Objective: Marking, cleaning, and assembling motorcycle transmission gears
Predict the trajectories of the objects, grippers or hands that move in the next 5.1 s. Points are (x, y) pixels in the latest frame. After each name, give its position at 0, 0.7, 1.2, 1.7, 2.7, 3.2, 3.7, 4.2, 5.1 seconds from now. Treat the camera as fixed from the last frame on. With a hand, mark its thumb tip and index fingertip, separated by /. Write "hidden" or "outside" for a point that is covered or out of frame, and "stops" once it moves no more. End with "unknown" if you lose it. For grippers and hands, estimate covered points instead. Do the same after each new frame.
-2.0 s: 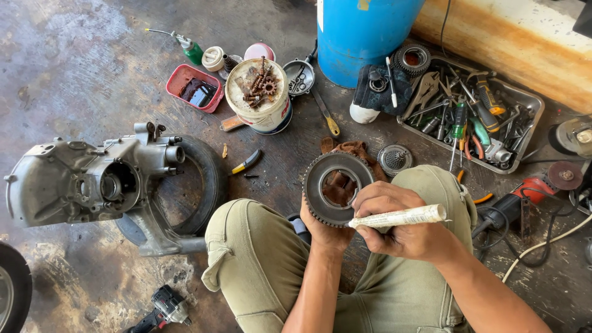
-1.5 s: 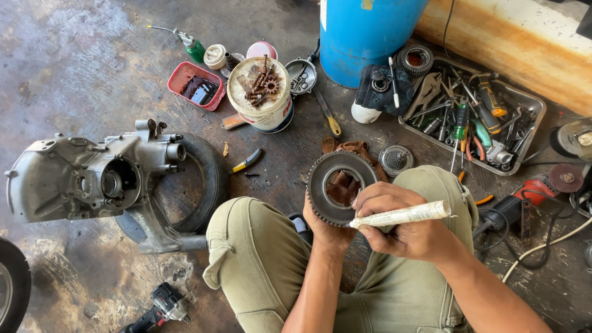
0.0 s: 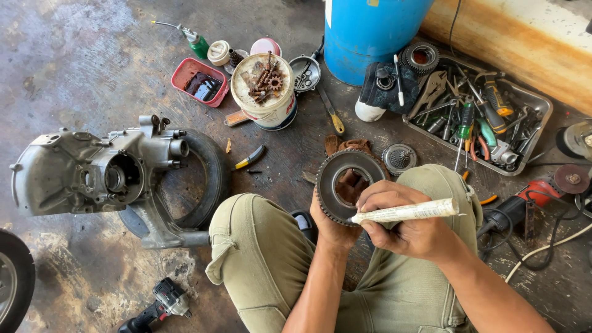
large dark steel gear: (352, 187) (353, 186) (354, 186) (355, 187) (356, 187) (357, 188) (359, 189) (360, 189) (363, 190)
white paint marker: (405, 212) (404, 210) (397, 212) (395, 211) (393, 209) (394, 205) (394, 202) stops
left hand: (316, 181)/(349, 172) (318, 180)/(349, 169) (318, 181)/(348, 173) (320, 180)/(351, 173) (325, 180)/(353, 172) (327, 182)/(354, 173) (329, 182)/(355, 173) (332, 183)/(357, 173) (333, 186)/(354, 181)
right hand: (362, 223)/(365, 213) (362, 222)/(365, 211) (357, 221)/(360, 212) (355, 221)/(357, 210) (354, 219)/(356, 208) (356, 215)/(358, 204) (356, 213)/(358, 202) stops

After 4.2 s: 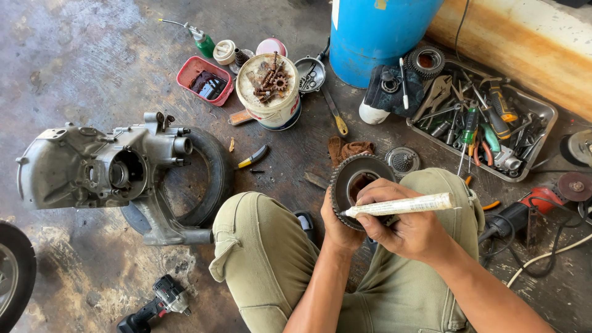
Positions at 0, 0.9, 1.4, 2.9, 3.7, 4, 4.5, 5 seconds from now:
large dark steel gear: (364, 191) (367, 193) (368, 195) (374, 201) stops
white paint marker: (399, 206) (400, 203) (400, 205) (411, 212) (415, 208) (410, 210) (416, 209) (411, 214)
left hand: (336, 185)/(361, 176) (337, 188)/(358, 183) (338, 189)/(360, 184) (346, 192)/(369, 180) (347, 192)/(369, 183) (347, 192)/(369, 184) (353, 192)/(376, 172) (353, 196)/(374, 177)
right hand: (360, 215)/(361, 204) (362, 211)/(364, 200) (360, 213)/(363, 201) (365, 213)/(368, 204) (367, 208)/(371, 200) stops

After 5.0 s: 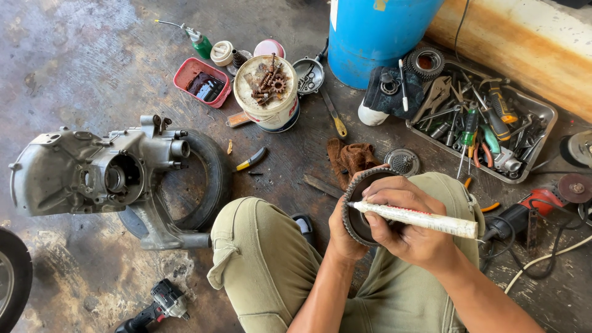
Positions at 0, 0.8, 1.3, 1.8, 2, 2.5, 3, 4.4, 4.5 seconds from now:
white paint marker: (413, 217) (415, 221) (418, 217) (424, 213) (423, 215) (425, 214) (424, 222) (436, 223) (437, 222)
left hand: (353, 198)/(375, 179) (350, 197)/(371, 186) (353, 194)/(377, 176) (335, 181)/(351, 168) (329, 177)/(346, 164) (357, 194)/(384, 172) (355, 200)/(381, 178) (359, 201)/(386, 175) (358, 203)/(386, 176)
right hand: (368, 211)/(372, 202) (368, 213)/(371, 201) (372, 209)/(376, 199) (378, 205)/(383, 195) (376, 206)/(381, 197) (378, 206)/(383, 196) (379, 208)/(382, 199) (389, 207)/(393, 198) (391, 208)/(396, 198)

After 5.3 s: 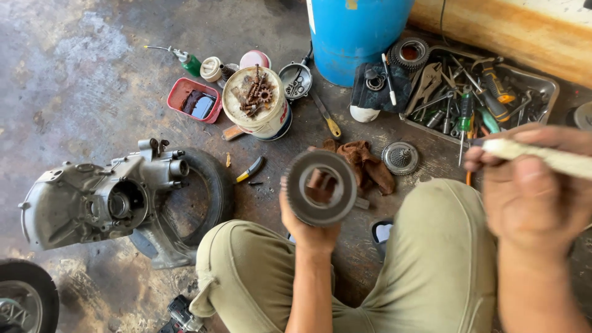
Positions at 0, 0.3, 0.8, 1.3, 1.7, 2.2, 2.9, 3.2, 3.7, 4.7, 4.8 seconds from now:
large dark steel gear: (321, 187) (298, 145) (311, 150) (334, 147) (366, 142) (366, 150) (364, 151) (360, 152) (333, 154) (379, 142) (382, 137)
white paint marker: (538, 156) (545, 113) (346, 169) (384, 148) (394, 145) (411, 146) (396, 153) (390, 149) (365, 160) hidden hidden
left hand: (292, 179)/(312, 152) (264, 142)/(289, 122) (281, 143)/(306, 139) (319, 135)/(320, 128) (370, 136)/(370, 135) (358, 135)/(366, 143) (359, 136)/(365, 151) (354, 142)/(360, 147) (318, 147)/(315, 138) (355, 132)/(366, 126) (357, 127)/(371, 120)
right hand: (525, 165)/(533, 135) (516, 117)/(521, 96) (343, 169)/(339, 163) (365, 149)/(368, 140) (376, 146)/(379, 134) (396, 136)/(387, 125) (385, 151)/(380, 145) (376, 154)/(373, 145) (369, 167)/(360, 158) (416, 89)/(417, 41) (410, 87)/(404, 40)

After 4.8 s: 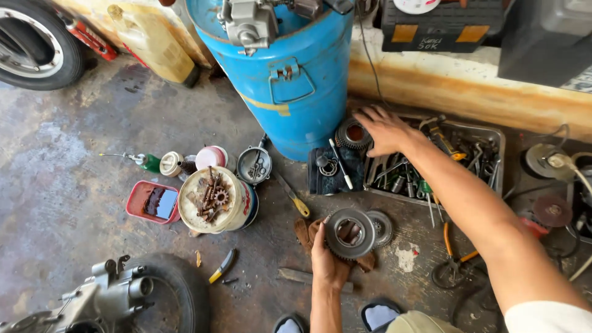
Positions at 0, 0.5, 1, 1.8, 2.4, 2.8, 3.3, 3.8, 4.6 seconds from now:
large dark steel gear: (350, 232) (343, 220) (347, 228) (349, 279) (366, 282) (367, 286) (366, 288) (351, 271) (356, 294)
stack of steel gears: (353, 133) (345, 121) (367, 153) outside outside outside outside hidden outside
left hand: (321, 225)/(335, 212) (312, 218)/(329, 205) (316, 229)/(336, 215) (318, 258)/(360, 249) (362, 295)/(351, 233) (378, 311)/(352, 236) outside/(366, 239) (321, 283)/(359, 249) (349, 332)/(361, 247)
right hand: (371, 158)/(355, 113) (363, 150)/(351, 111) (394, 183)/(368, 124) (384, 303)/(342, 238) (379, 326)/(360, 235) (379, 326)/(367, 240) (391, 332)/(382, 242) outside/(398, 243) outside/(393, 244)

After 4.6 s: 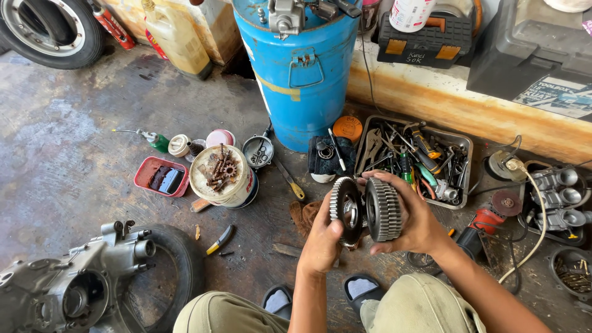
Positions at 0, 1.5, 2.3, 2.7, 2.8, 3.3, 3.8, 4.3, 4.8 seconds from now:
large dark steel gear: (345, 211) (352, 213) (330, 212) (325, 212) (325, 211) (322, 213) (343, 214) (347, 209) (348, 213)
stack of steel gears: (383, 209) (371, 216) (390, 200) (390, 194) (390, 191) (378, 201) (374, 213) (368, 204) (368, 207)
left hand: (340, 225)/(350, 185) (372, 242)/(352, 184) (341, 230)/(335, 185) (326, 226)/(328, 198) (325, 225)/(328, 198) (316, 224)/(327, 198) (357, 234)/(345, 182) (372, 232)/(341, 186) (374, 237)/(339, 188)
right hand: (373, 258)/(376, 176) (363, 264)/(363, 186) (383, 220)/(385, 174) (387, 204)/(388, 169) (390, 198)/(391, 165) (373, 200)/(369, 177) (363, 216)/(360, 187) (363, 209)/(358, 178) (365, 215)/(355, 180)

